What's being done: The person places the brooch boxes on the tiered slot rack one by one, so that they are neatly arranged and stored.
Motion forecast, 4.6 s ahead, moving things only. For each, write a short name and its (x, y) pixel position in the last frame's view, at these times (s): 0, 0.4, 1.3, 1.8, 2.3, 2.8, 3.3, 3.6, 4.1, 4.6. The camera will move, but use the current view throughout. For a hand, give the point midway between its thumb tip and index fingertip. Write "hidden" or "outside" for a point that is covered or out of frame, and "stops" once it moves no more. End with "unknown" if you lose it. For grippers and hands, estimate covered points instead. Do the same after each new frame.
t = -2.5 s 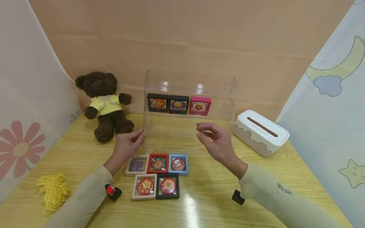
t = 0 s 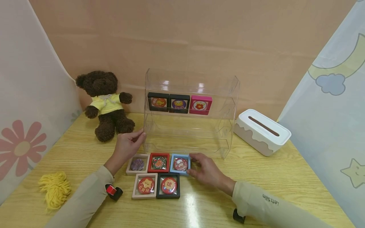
light blue brooch box: (180, 164) (180, 165) (180, 165) (183, 164) (185, 161) (189, 157) (195, 149) (198, 143) (207, 128) (219, 112)
right hand: (190, 165) (190, 164) (190, 166) (193, 164) (197, 159) (202, 155) (209, 145) (213, 140) (223, 126) (235, 110)

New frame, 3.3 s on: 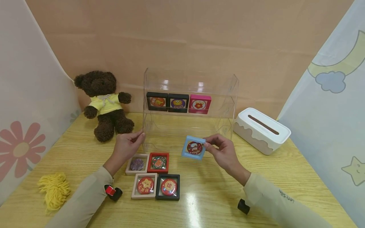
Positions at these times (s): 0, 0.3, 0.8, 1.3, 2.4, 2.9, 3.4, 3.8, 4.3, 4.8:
light blue brooch box: (194, 148) (198, 142) (206, 128) (218, 111) (228, 92) (224, 94) (223, 98) (222, 100) (220, 101) (220, 103)
right hand: (208, 144) (212, 139) (223, 125) (234, 109) (245, 86) (240, 88) (238, 91) (235, 92) (234, 94) (234, 96)

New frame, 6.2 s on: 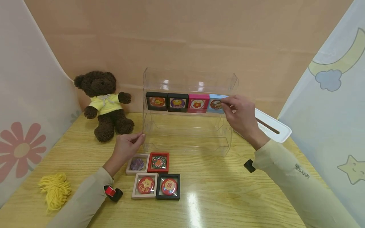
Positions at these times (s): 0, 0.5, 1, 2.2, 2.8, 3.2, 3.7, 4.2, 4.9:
black brooch box with red badge: (168, 187) (168, 187) (168, 187) (169, 186) (171, 187) (171, 188) (172, 187) (178, 183) (184, 150)
right hand: (225, 103) (201, 136) (187, 164) (179, 187) (181, 189) (181, 186) (183, 183) (189, 175) (198, 146)

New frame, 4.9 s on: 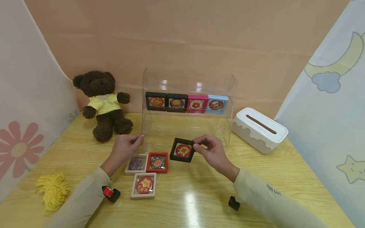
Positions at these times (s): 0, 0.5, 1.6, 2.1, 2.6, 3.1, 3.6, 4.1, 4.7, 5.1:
black brooch box with red badge: (182, 150) (181, 132) (170, 118) (165, 120) (160, 123) (158, 124) stops
right hand: (197, 146) (196, 130) (182, 115) (177, 117) (170, 119) (167, 120) (166, 120) (165, 120) (172, 133) (171, 150)

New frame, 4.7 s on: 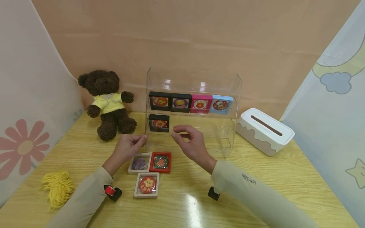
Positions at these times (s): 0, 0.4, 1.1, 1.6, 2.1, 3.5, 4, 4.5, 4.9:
red brooch box: (160, 162) (160, 162) (161, 162) (161, 164) (161, 164) (162, 162) (169, 154) (174, 140) (177, 128)
right hand: (175, 133) (174, 150) (170, 163) (170, 163) (170, 162) (172, 157) (180, 150) (187, 136) (190, 125)

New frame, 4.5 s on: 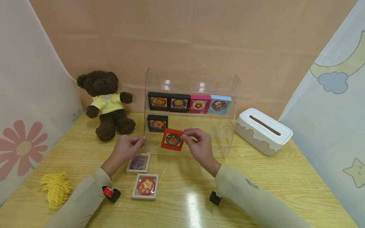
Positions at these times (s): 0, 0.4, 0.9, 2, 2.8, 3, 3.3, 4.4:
red brooch box: (173, 140) (176, 128) (179, 121) (181, 120) (179, 123) stops
right hand: (186, 136) (189, 125) (192, 117) (193, 115) (190, 118) (189, 119) (188, 120) (183, 129)

